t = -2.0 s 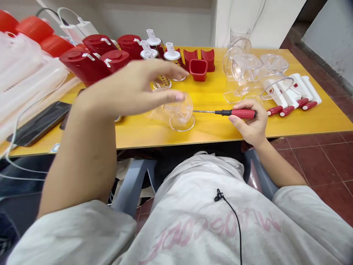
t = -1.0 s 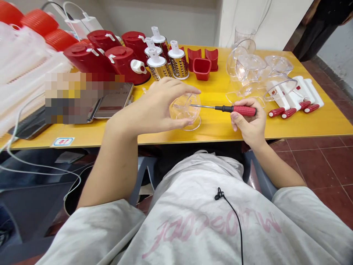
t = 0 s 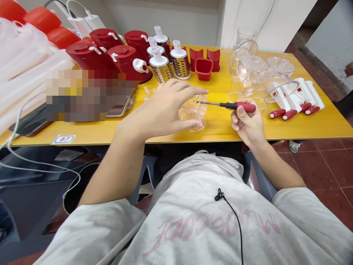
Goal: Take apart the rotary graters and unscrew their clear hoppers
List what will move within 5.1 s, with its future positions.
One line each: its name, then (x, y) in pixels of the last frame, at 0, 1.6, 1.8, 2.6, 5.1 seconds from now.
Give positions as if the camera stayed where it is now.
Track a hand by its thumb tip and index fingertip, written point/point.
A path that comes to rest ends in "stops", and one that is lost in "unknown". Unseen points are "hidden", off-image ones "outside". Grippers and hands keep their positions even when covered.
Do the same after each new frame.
red-handled screwdriver: (232, 106) (257, 105) (249, 107) (245, 112) hidden
clear plastic mounting ring: (194, 109) hidden (126, 102) (149, 118) (149, 118)
right hand: (236, 107)/(238, 104) (269, 94)/(266, 102) (256, 100)/(259, 103) (252, 103)/(253, 107) unknown

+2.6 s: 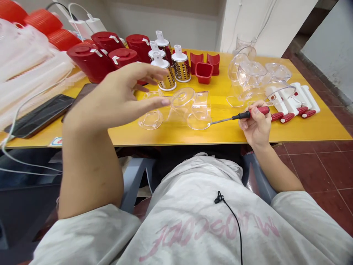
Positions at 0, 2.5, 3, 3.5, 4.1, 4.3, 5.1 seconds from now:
red-handled screwdriver: (245, 115) hidden hidden (264, 92) (220, 106) (219, 106) (270, 80)
clear plastic grater hopper: (189, 107) hidden (271, 53) stops
clear plastic grater hopper: (252, 77) (249, 76) (209, 79) (188, 77) (186, 116) (186, 117) (189, 113)
left hand: (176, 103)/(169, 78) (248, 104)/(235, 50) (216, 112)/(191, 54) (197, 110)/(173, 46) (195, 97)/(200, 114) unknown

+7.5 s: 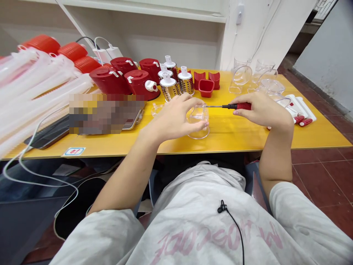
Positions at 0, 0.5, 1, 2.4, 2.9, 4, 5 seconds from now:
red-handled screwdriver: (233, 106) (240, 104) (283, 115) (232, 107) (230, 105) stops
clear plastic grater hopper: (192, 120) (195, 122) (189, 128) (191, 120) stops
left hand: (207, 124)/(203, 108) (204, 124)/(207, 110) (182, 128)/(200, 111) (202, 122)/(202, 110) stops
right hand: (233, 111)/(227, 109) (236, 110)/(237, 105) (268, 114)/(278, 114) (226, 108)/(239, 118) (225, 112)/(237, 114) (224, 109)/(227, 106) (226, 110)/(224, 105)

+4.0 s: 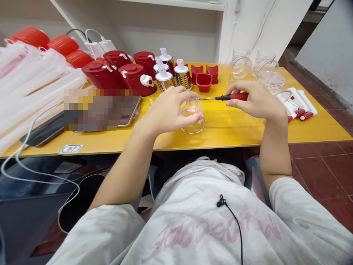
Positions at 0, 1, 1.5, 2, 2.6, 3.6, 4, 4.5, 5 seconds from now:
right hand: (222, 103)/(225, 100) (224, 104)/(222, 99) (224, 107)/(222, 100) (223, 109)/(223, 103) (224, 108)/(222, 101) (225, 107)/(222, 101) (228, 106)/(221, 103) (227, 105)/(223, 107) (228, 105)/(224, 106)

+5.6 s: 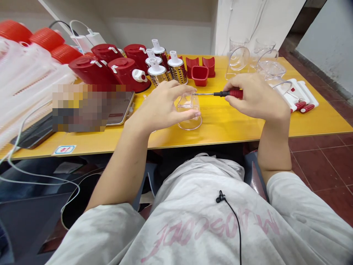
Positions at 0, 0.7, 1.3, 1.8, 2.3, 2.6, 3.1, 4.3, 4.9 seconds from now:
right hand: (225, 98)/(223, 99) (222, 101)/(220, 91) (220, 103)/(219, 93) (224, 102)/(222, 99) (228, 100)/(221, 97) (231, 101)/(220, 94) (228, 101)/(220, 92) (222, 103)/(219, 94) (222, 102)/(220, 94)

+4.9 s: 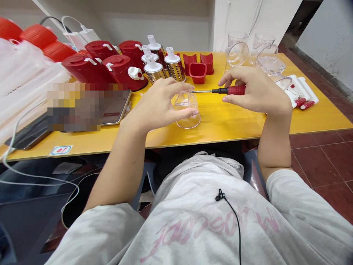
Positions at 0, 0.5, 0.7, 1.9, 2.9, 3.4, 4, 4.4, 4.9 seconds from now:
red-handled screwdriver: (223, 91) (223, 92) (223, 91) (223, 90) (224, 88) (227, 87) (238, 80) (237, 81) (246, 80)
small metal screw: hidden hidden hidden hidden hidden (194, 92) (196, 82) (193, 83) hidden
left hand: (197, 111)/(194, 93) (199, 110)/(195, 92) (198, 110)/(194, 92) (196, 111)/(194, 93) (196, 112)/(195, 94) (197, 113)/(195, 95) (197, 86)/(192, 78) (195, 84)/(190, 85) (195, 58)/(192, 61)
right hand: (220, 100)/(218, 91) (222, 102)/(217, 94) (218, 100)/(217, 92) (218, 102)/(221, 90) (219, 101)/(222, 90) (222, 99)/(225, 89) (230, 93)/(238, 84) (228, 94)/(237, 83) (240, 89)/(239, 83)

